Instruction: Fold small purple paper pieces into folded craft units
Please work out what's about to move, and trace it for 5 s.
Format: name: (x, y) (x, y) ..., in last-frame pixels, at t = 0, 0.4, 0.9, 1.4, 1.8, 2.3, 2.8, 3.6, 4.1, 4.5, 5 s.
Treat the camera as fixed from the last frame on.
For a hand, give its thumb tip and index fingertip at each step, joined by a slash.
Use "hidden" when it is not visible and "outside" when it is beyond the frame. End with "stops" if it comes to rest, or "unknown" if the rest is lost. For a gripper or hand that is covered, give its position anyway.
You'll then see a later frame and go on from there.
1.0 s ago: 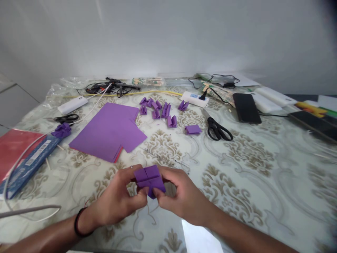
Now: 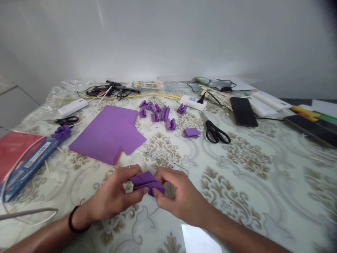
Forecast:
folded purple paper piece: (147, 183) (141, 178) (145, 177) (145, 183) (141, 179) (142, 178) (146, 182) (151, 173) (145, 169) (147, 174) (148, 183)
left hand: (147, 188)/(145, 190) (141, 183)/(138, 185) (144, 184)/(143, 185) (147, 188)/(143, 192) (145, 184)/(140, 189) (144, 183)/(140, 186) (147, 189)/(146, 191) (143, 179)/(141, 183) (142, 176)/(145, 169) (137, 173)/(145, 173) (137, 182)/(144, 182)
right hand: (156, 191)/(161, 194) (158, 183)/(163, 188) (156, 183)/(160, 186) (156, 190)/(160, 193) (159, 183)/(162, 186) (158, 183)/(161, 181) (155, 193)/(160, 195) (156, 182)/(162, 186) (157, 176)/(165, 183) (155, 176)/(161, 183) (155, 185)/(146, 169)

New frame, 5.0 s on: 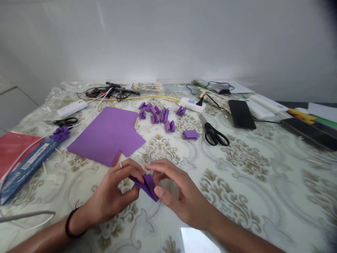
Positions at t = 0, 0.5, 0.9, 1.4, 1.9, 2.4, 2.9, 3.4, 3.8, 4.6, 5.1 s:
folded purple paper piece: (147, 186) (152, 195) (144, 188) (147, 185) (148, 184) (149, 182) (150, 181) (151, 179) (151, 180) (151, 184) (151, 180)
left hand: (135, 185)/(143, 185) (137, 188)/(143, 189) (135, 177)/(140, 181) (134, 177)/(142, 180) (141, 183)/(150, 184) (145, 186)/(151, 182) (143, 185)/(139, 188) (142, 183)/(141, 177) (141, 181)/(138, 185) (149, 190)/(148, 183) (145, 185)/(144, 187)
right hand: (154, 188)/(145, 172) (151, 198)/(145, 180) (151, 198)/(151, 189) (150, 190)/(151, 181) (151, 187)/(153, 184) (153, 183)/(155, 182) (152, 183)/(157, 188) (155, 179)/(161, 186) (154, 179)/(160, 185) (153, 186)/(157, 191) (149, 184)/(153, 185)

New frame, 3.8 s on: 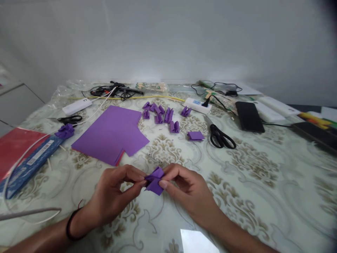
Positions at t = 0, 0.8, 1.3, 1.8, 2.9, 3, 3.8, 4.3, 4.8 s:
folded purple paper piece: (155, 181) (155, 184) (155, 181) (153, 183) (151, 183) (151, 182) (151, 182) (153, 186) (152, 193)
left hand: (145, 181)/(142, 185) (153, 190)/(152, 184) (149, 186)/(148, 188) (148, 184)/(144, 188) (145, 181)/(153, 171) (144, 180)/(152, 170) (148, 182)/(146, 171) (153, 186)/(153, 189) (151, 192)/(146, 201)
right hand: (159, 180)/(164, 186) (157, 187)/(161, 192) (153, 185)/(157, 185) (155, 182)/(159, 192) (158, 181)/(162, 190) (159, 182)/(162, 190) (156, 181)/(159, 181) (154, 184)/(159, 192) (153, 192)/(160, 200)

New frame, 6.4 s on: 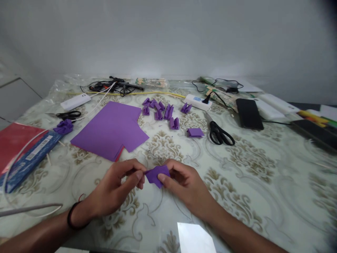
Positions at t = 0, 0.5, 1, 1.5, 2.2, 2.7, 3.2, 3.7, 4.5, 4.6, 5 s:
folded purple paper piece: (157, 176) (156, 177) (156, 176) (155, 176) (156, 183) (156, 184) (154, 185) (153, 185) (149, 188) (150, 185) (147, 184)
left hand: (144, 171)/(145, 181) (145, 181)/(148, 178) (144, 174)/(146, 177) (143, 169)/(139, 179) (151, 183)/(146, 192) (151, 184)/(148, 192) (147, 189)/(150, 192) (151, 187)/(146, 192) (149, 190)/(140, 197) (149, 190)/(141, 198) (146, 188)/(140, 196)
right hand: (157, 175)/(163, 182) (156, 175)/(159, 180) (155, 177)/(157, 179) (154, 182)/(152, 167) (153, 181)/(160, 190) (156, 188)/(162, 192) (161, 196)/(160, 192) (162, 195)/(163, 192) (160, 191)/(165, 195) (160, 189)/(166, 195) (160, 177)/(161, 186)

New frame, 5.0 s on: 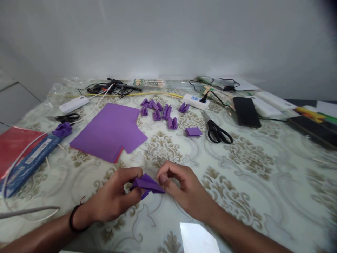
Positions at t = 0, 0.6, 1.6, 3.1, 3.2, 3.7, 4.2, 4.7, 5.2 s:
folded purple paper piece: (146, 185) (150, 191) (151, 190) (154, 183) (154, 181) (149, 187) (153, 195) (152, 200) (153, 183)
left hand: (145, 189)/(139, 196) (153, 192)/(144, 200) (149, 192)/(146, 195) (137, 175)/(134, 180) (135, 169)/(132, 177) (149, 182)/(144, 192) (151, 185)/(142, 201) (151, 187)/(134, 206) (150, 181)/(139, 199)
right hand: (159, 177)/(160, 186) (149, 188)/(163, 196) (145, 191)/(161, 199) (155, 182)/(172, 192) (156, 180)/(173, 190) (149, 187)/(167, 194) (153, 190)/(168, 198) (154, 193)/(170, 205) (152, 184)/(165, 193)

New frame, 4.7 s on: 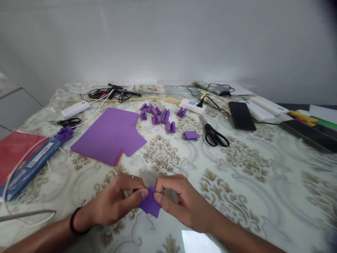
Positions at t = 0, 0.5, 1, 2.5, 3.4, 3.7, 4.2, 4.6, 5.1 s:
folded purple paper piece: (151, 202) (152, 186) (152, 189) (154, 192) (155, 196) (156, 203) (159, 206) (158, 206) (156, 202)
left hand: (149, 189)/(134, 208) (149, 184)/(139, 202) (149, 190)/(140, 205) (146, 182)/(142, 193) (148, 186)/(144, 193) (148, 189)/(144, 197) (149, 191)/(146, 200) (149, 192)/(145, 201) (147, 188)/(143, 197)
right hand: (153, 195)/(168, 207) (151, 187)/(164, 196) (152, 193)/(166, 199) (149, 194)/(155, 211) (150, 193)/(168, 204) (153, 202)/(170, 208) (157, 208)/(174, 211) (157, 209)/(172, 211) (155, 206)/(171, 209)

